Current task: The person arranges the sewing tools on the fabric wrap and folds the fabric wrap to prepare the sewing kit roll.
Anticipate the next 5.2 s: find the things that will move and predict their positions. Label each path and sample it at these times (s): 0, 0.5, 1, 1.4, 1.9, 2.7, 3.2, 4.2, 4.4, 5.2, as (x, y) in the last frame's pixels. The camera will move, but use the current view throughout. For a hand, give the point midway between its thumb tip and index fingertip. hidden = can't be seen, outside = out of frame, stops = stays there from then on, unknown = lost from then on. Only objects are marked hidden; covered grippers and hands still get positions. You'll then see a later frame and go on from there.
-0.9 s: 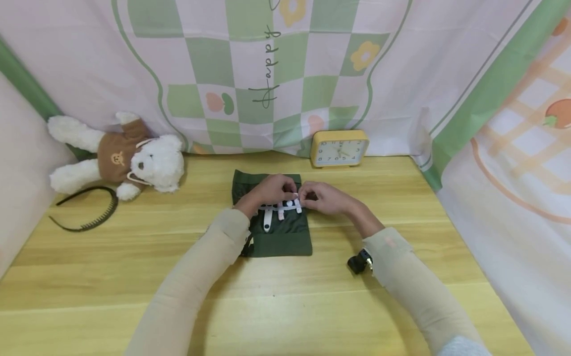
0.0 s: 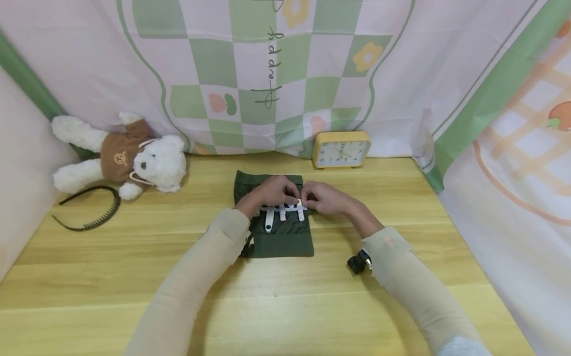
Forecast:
small pale pink sewing tool: (300, 210) (299, 210) (299, 210) (299, 210) (299, 210) (299, 210) (298, 209) (296, 205) (294, 201) (288, 190)
left hand: (311, 201) (307, 195) (288, 184) (267, 173) (254, 171) (253, 173) (250, 172) (244, 173) (239, 177) (230, 187)
right hand: (315, 203) (314, 202) (318, 193) (323, 192) (324, 215) (325, 239) (322, 241) (324, 234) (327, 228) (328, 202)

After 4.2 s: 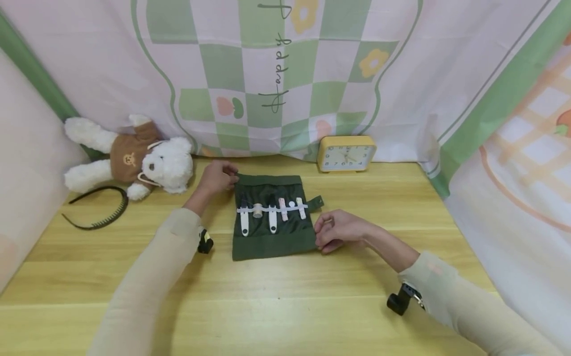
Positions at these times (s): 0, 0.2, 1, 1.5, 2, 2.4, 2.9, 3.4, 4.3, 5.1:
dark green fabric wrap: (273, 216) (272, 216) (270, 211) (269, 213) (267, 211) (265, 209) stops
small pale pink sewing tool: (301, 208) (299, 204) (292, 192) (288, 191) (282, 186) (276, 183) (270, 180) (265, 179) stops
left hand: (249, 175) (244, 179) (235, 189) (230, 196) (226, 202) (225, 209) (224, 214) (227, 218) (230, 222) (245, 212)
right hand: (329, 238) (331, 231) (333, 206) (333, 207) (330, 198) (326, 190) (322, 182) (315, 178) (316, 177) (313, 197)

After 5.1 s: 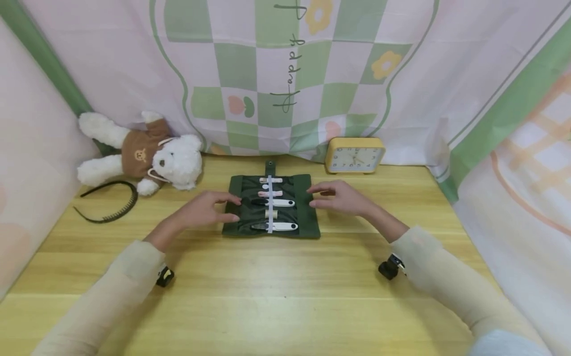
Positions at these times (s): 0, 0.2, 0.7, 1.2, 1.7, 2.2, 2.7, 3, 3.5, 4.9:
left hand: (253, 211) (255, 216) (257, 232) (255, 237) (256, 230) (254, 222) (254, 209) (257, 203) (268, 210) (267, 213)
right hand: (321, 198) (315, 211) (310, 230) (310, 231) (313, 229) (315, 227) (314, 212) (314, 208) (314, 205) (304, 215)

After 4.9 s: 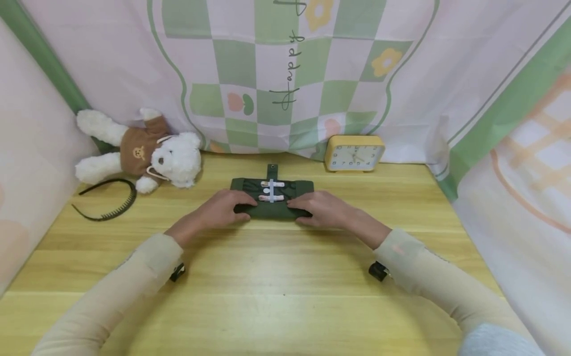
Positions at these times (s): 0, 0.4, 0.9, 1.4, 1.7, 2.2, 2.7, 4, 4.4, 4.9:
small pale pink sewing tool: (272, 183) (272, 193) (272, 198) (272, 197) (271, 196) hidden hidden hidden hidden hidden
left hand: (266, 211) (266, 209) (266, 204) (269, 204) (272, 208) (273, 207) (275, 206) (278, 206) stops
right hand: (303, 213) (304, 212) (305, 208) (304, 199) (304, 197) (297, 210) (296, 207) (285, 183) stops

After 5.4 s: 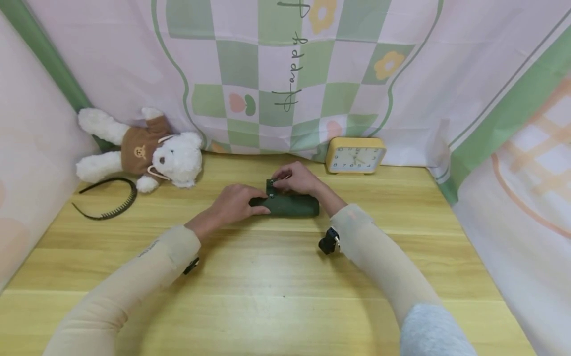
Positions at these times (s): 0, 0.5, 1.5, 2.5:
right hand: (285, 182) (285, 184) (285, 195) (286, 204)

